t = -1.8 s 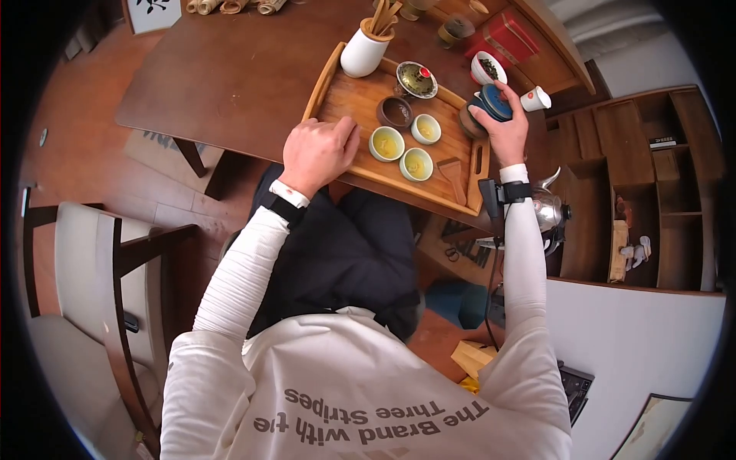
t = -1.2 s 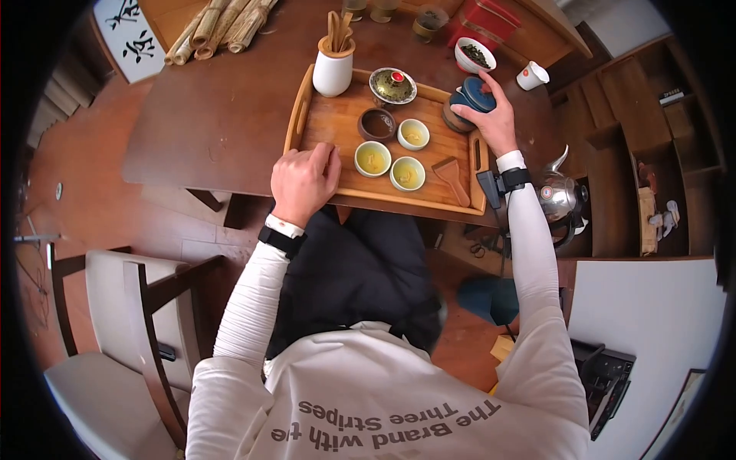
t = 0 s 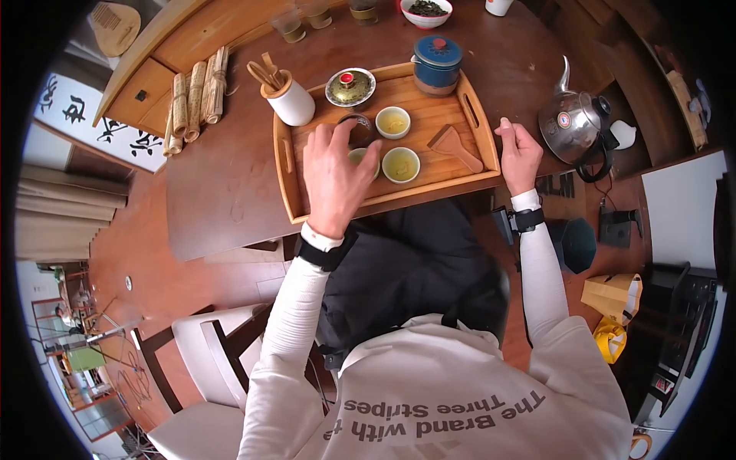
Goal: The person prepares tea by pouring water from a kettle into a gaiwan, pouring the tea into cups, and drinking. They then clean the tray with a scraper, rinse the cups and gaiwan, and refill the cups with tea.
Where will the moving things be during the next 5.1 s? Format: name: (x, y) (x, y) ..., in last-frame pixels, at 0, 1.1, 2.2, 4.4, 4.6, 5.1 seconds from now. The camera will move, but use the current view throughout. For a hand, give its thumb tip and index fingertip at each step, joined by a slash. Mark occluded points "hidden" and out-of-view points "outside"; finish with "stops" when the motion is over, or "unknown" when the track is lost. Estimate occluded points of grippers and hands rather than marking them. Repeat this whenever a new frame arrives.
pale green teacup: (393, 122) (385, 100) (320, 127) (336, 118) (342, 103) (368, 103)
left hand: (373, 145)/(356, 124) (401, 114)/(375, 88) (334, 141)/(314, 113) (349, 131)/(332, 107) (359, 115)/(338, 92) (385, 115)/(362, 90)

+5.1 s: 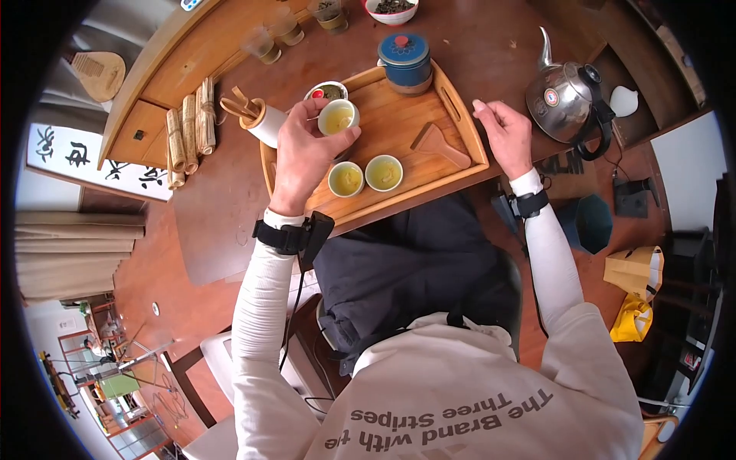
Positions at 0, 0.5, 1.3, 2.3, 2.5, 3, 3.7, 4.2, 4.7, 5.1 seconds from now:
blue teapot lid: (404, 47) (401, 49) (430, 135) stops
pale green teacup: (338, 118) (349, 93) (395, 42) (404, 39) (372, 61) (388, 114) (379, 118) stops
pale green teacup: (384, 174) (384, 174) (384, 174) (384, 174) (384, 174) (384, 174) (385, 173) (374, 119) (388, 42) (403, 39)
left hand: (354, 128)/(331, 105) (365, 102)/(338, 83) (387, 46)/(401, 21) (401, 48)/(414, 18) (382, 76)/(367, 39) (385, 127)/(380, 95) (375, 190)/(388, 155) (384, 139)/(372, 102) (384, 52)/(390, 24) (388, 37)/(415, 22)
right hand: (476, 102)/(479, 108) (397, 46)/(403, 36) (434, 138)/(442, 130) (435, 138)/(443, 131) (433, 138)/(442, 131) (432, 138)/(441, 130) (431, 137)/(441, 130) (434, 137)/(442, 130) (438, 136)/(447, 131) (437, 136)/(448, 132)

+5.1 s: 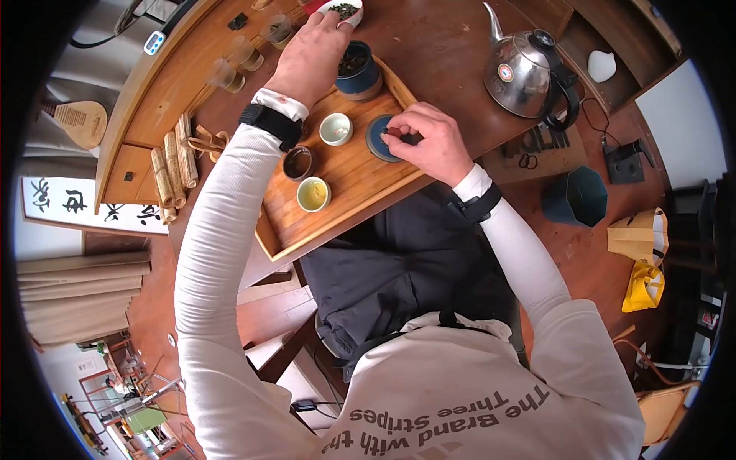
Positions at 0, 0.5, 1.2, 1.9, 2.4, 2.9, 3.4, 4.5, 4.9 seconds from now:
pale green teacup: (342, 48) (342, 92) (343, 156) (347, 171) stops
pale green teacup: (313, 194) (313, 194) (312, 195) (312, 196) (311, 201) (294, 101) (335, 58) (324, 55) (298, 196)
left hand: (326, 50)/(349, 29) (331, 51)/(357, 30) (348, 171)/(334, 136) (320, 215)/(307, 175) (313, 216)/(305, 183) (312, 117)/(284, 90) (327, 66)/(330, 36) (323, 69)/(322, 37) (315, 203)/(283, 178)

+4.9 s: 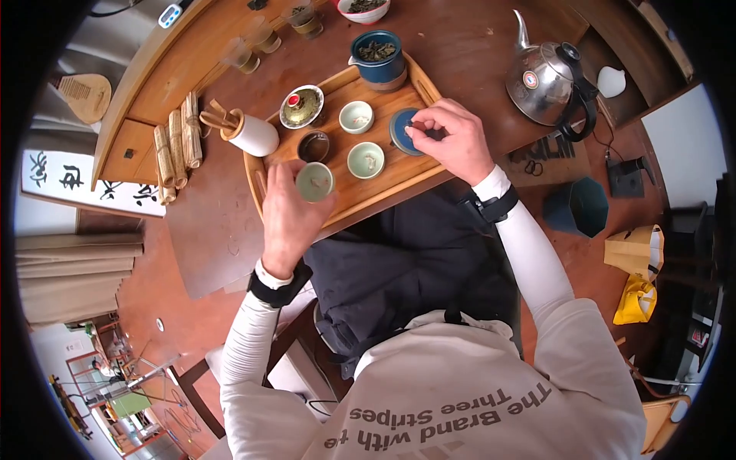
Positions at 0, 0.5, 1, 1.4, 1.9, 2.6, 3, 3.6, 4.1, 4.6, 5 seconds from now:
blue teapot lid: (408, 131) (407, 131) (408, 130) (409, 131) (412, 129) (411, 130) (411, 130) (408, 130) (399, 108) (372, 47) (371, 46)
dark brown teacup: (315, 148) (315, 148) (311, 148) (292, 120) (345, 42) (379, 24) (377, 23) (294, 151) (308, 153) stops
left hand: (331, 191)/(299, 162) (334, 181)/(284, 155) (330, 160)/(304, 141) (313, 131)/(286, 115) (360, 61)/(332, 31) (357, 42)/(397, 15) (359, 39)/(394, 17) (313, 156)/(281, 144) (324, 157)/(288, 148) (307, 195)/(299, 184) (311, 198)/(301, 183)

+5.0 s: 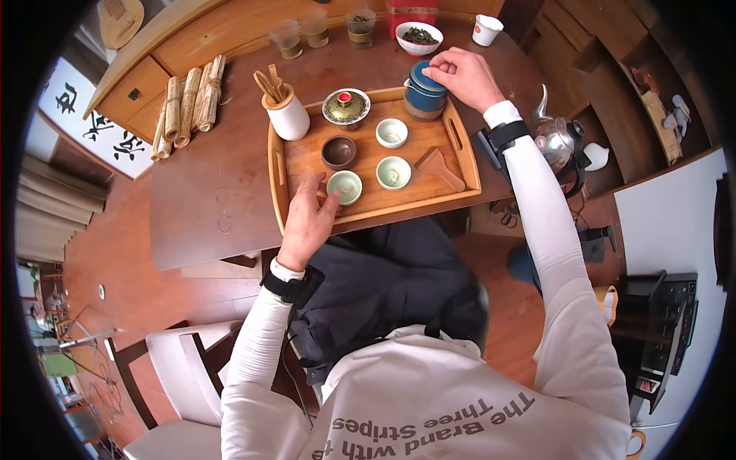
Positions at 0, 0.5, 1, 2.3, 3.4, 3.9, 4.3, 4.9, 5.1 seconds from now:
left hand: (335, 192)/(324, 177) (300, 176)/(297, 168) (299, 183)/(297, 179) (407, 301)/(415, 272) (409, 304)/(421, 268) (376, 272)/(361, 253) (379, 271)/(357, 247) (380, 278)/(373, 255) (370, 270)/(360, 250)
right hand: (427, 70)/(436, 65) (425, 70)/(433, 65) (450, 109)/(459, 125) (394, 257)/(380, 251) (414, 249)/(388, 241) (395, 261)/(383, 256) (391, 263)/(379, 258) (400, 260)/(386, 253) (399, 254)/(387, 250)

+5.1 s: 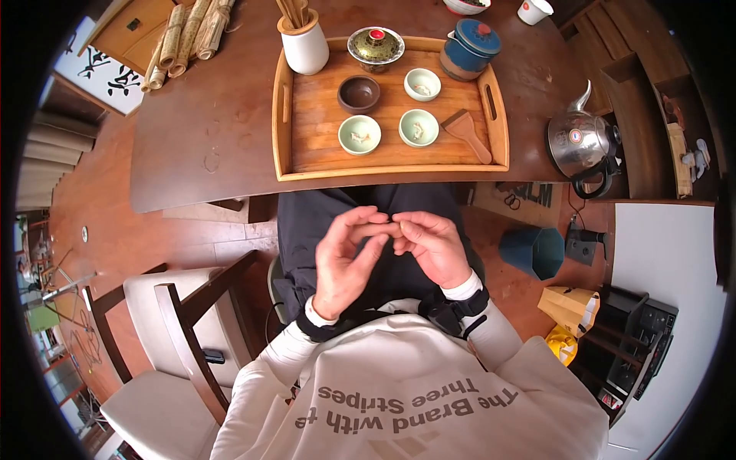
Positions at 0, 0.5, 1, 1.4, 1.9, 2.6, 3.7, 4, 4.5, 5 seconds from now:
steel gooseneck kettle: (581, 144) (581, 144) (581, 144) (581, 144) (581, 144) (581, 144) (591, 140) (542, 151) (504, 139) (467, 70)
left hand: (377, 235)/(369, 209) (274, 84)/(267, 87) (284, 98)/(272, 102) (286, 98)/(275, 108) stops
right hand: (412, 220)/(398, 214) (513, 87)/(502, 106) (501, 92)/(494, 112) (577, 145)/(566, 152) (460, 104)/(457, 88) (478, 130)/(478, 125) (648, 167)/(639, 180) (594, 155)/(605, 154) (535, 161)/(562, 138) (483, 100)/(508, 65)

